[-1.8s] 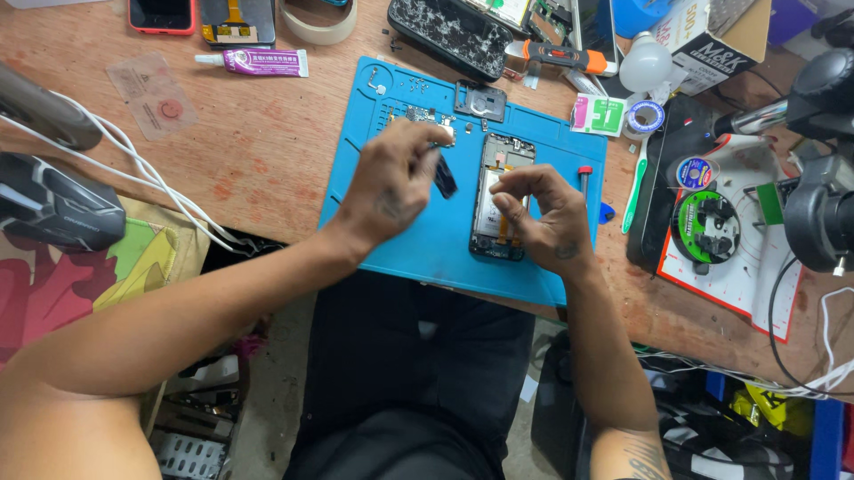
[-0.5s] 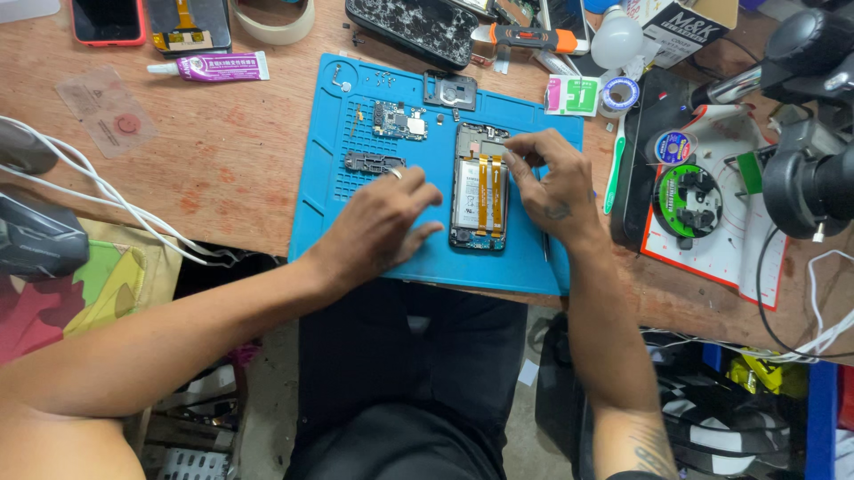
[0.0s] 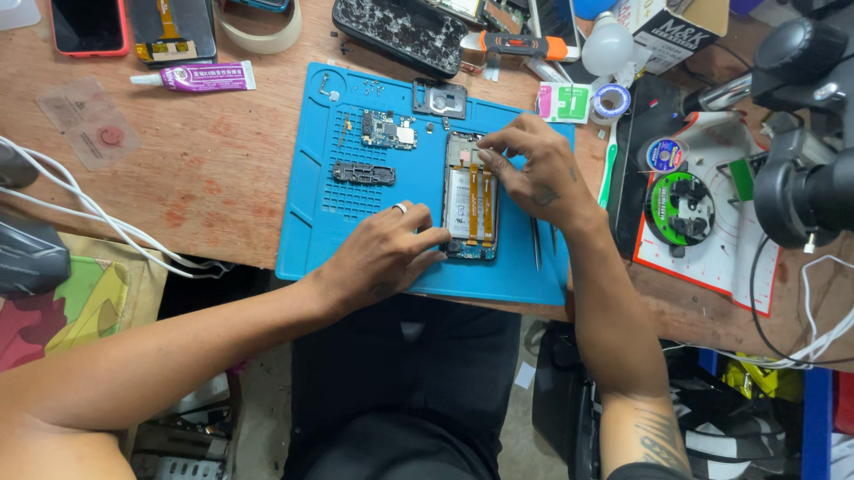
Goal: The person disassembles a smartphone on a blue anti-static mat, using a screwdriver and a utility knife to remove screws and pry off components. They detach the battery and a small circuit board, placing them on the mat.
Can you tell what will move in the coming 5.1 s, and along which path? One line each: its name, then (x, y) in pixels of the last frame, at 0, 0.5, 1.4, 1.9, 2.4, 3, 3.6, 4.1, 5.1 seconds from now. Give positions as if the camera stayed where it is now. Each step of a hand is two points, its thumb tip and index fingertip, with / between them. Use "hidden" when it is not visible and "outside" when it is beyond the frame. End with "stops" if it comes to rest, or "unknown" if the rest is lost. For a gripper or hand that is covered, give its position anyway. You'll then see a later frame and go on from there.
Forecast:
orange flex cable: (474, 201) (474, 201) (474, 201) (469, 199) (471, 199) (502, 206) (405, 196) stops
left hand: (440, 261)/(445, 237) (438, 258)/(445, 234) (440, 258)/(440, 237) (440, 258)/(439, 239) (439, 259)/(437, 240) (440, 258)/(437, 250) (456, 357)/(446, 352) (461, 363)/(448, 358) (436, 281)/(455, 253)
right hand: (481, 155)/(479, 143) (485, 173)/(489, 165) (468, 249)/(471, 240) (469, 253)/(472, 237) (468, 251)/(471, 236) (507, 214)/(519, 212) (413, 240)/(419, 234) (403, 240)/(410, 234) (494, 240)/(497, 231)

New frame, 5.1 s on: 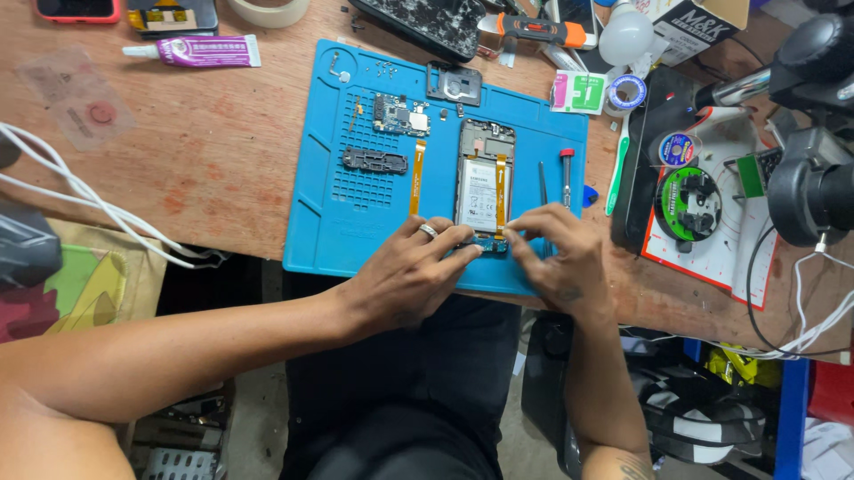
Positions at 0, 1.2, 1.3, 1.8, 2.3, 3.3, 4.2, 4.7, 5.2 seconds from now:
orange flex cable: (500, 193) (500, 191) (501, 191) (500, 188) (541, 166) (438, 191) (434, 188) stops
left hand: (452, 275)/(473, 246) (448, 275)/(470, 245) (448, 275)/(469, 245) (447, 273)/(468, 245) (453, 304)/(458, 296) (452, 305)/(454, 300) (450, 303)/(450, 297) (450, 303)/(448, 299) (449, 301)/(458, 290)
right hand: (511, 233)/(515, 224) (501, 246)/(503, 230) (503, 246)/(503, 230) (507, 242)/(509, 228) (542, 208)/(550, 208) (452, 220)/(440, 197) (430, 215)/(435, 180) (424, 213)/(434, 180) (498, 161)/(494, 143)

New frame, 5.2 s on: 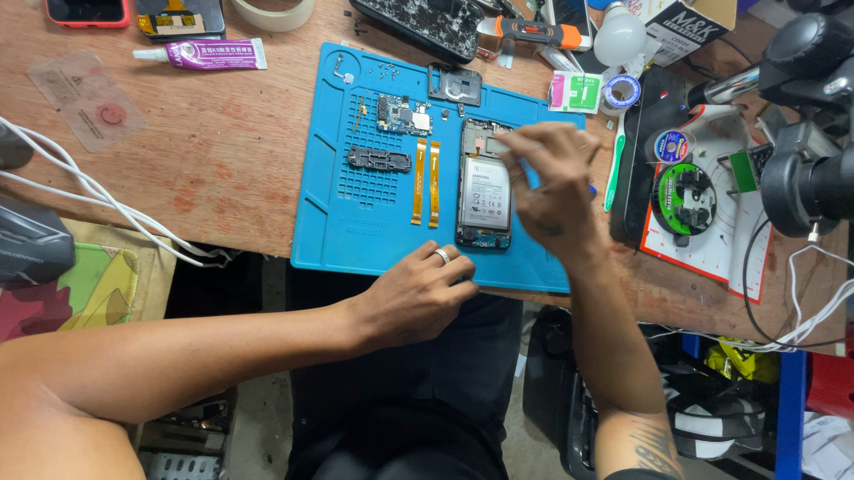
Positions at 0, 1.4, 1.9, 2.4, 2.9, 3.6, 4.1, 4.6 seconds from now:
orange and black utility knife: (530, 31) (530, 31) (530, 31) (530, 31) (530, 31) (510, 34) (574, 125) (553, 202)
left hand: (454, 297)/(463, 286) (456, 295)/(479, 254) stops
right hand: (499, 158)/(495, 142) (475, 155)/(483, 153) (586, 170)/(590, 159) (618, 183)/(627, 168) (596, 165)/(611, 144) (528, 54)/(527, 4) (566, 131)/(596, 81) (545, 209)/(543, 167)

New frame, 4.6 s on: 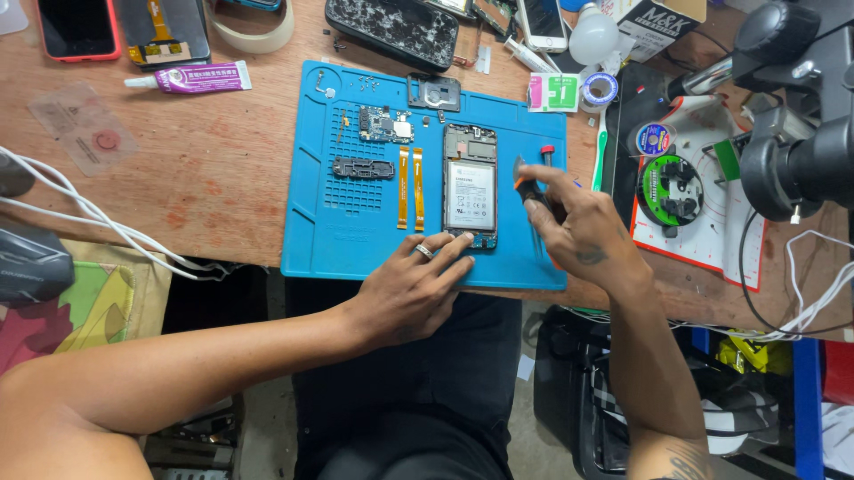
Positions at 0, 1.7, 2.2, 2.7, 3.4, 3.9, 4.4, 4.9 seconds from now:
orange and black utility knife: (536, 197) (525, 210) (527, 212) (536, 213) (620, 226) (554, 223) (542, 230) (543, 232)
right hand: (530, 205)/(525, 163) (517, 210)/(524, 169) (519, 212)/(526, 171) (528, 212)/(533, 175) (593, 240)/(583, 195) (532, 221)/(529, 190) (519, 222)/(517, 196) (507, 243)/(513, 199)

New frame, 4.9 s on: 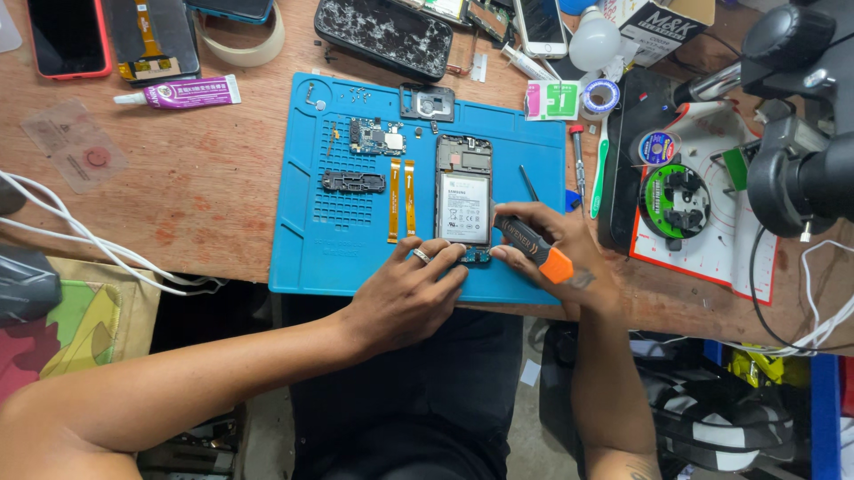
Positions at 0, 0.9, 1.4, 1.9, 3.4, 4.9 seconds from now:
orange and black utility knife: (531, 245) (528, 249) (528, 242) (512, 219) (521, 229) (520, 216)
right hand: (495, 256)/(501, 211) (505, 234)/(499, 196) (514, 232)/(498, 206) (523, 228)/(503, 197) (498, 239)/(503, 201) (500, 233)/(502, 202)

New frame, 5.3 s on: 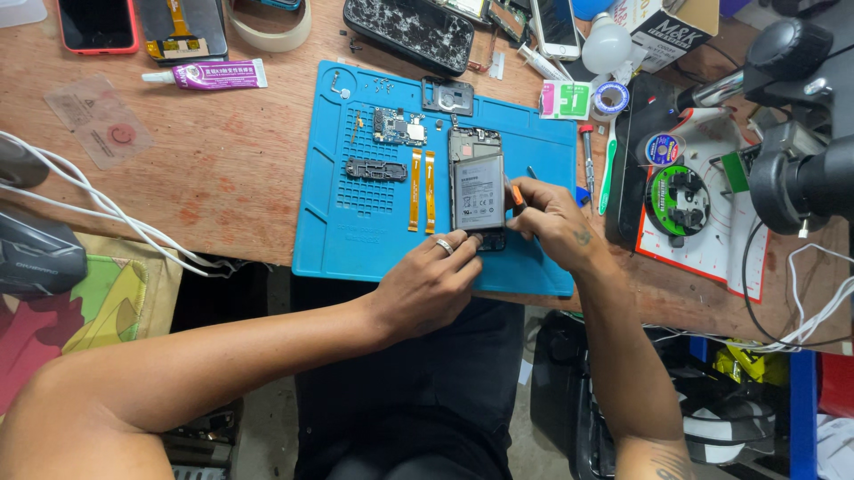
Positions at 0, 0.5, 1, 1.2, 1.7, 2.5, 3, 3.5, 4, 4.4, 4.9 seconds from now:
orange and black utility knife: (519, 200) (533, 187) (555, 174) (498, 192) (373, 162) (278, 161) (291, 176) (546, 191) (569, 201) (565, 188) (565, 188)
grey phone battery: (479, 192) (494, 187) (516, 145) (460, 155) (349, 160) (277, 137) stops
left hand: (465, 284)/(470, 261) (466, 283)/(470, 262) (465, 283)/(469, 263) (469, 286)/(471, 265) (474, 294)/(474, 266) (468, 297)/(472, 270) (475, 293)/(472, 287) (466, 288)/(474, 261) (469, 290)/(473, 269) (467, 287)/(473, 252) (466, 286)/(475, 240)
right hand: (513, 218)/(495, 201) (505, 190)/(507, 189) (529, 163)/(528, 139) (480, 171)/(480, 151) (363, 168)/(362, 141) (279, 188)/(281, 129) (300, 189)/(281, 139) (513, 201)/(529, 147) (534, 207)/(554, 167) (523, 218)/(534, 195) (482, 252)/(491, 232)

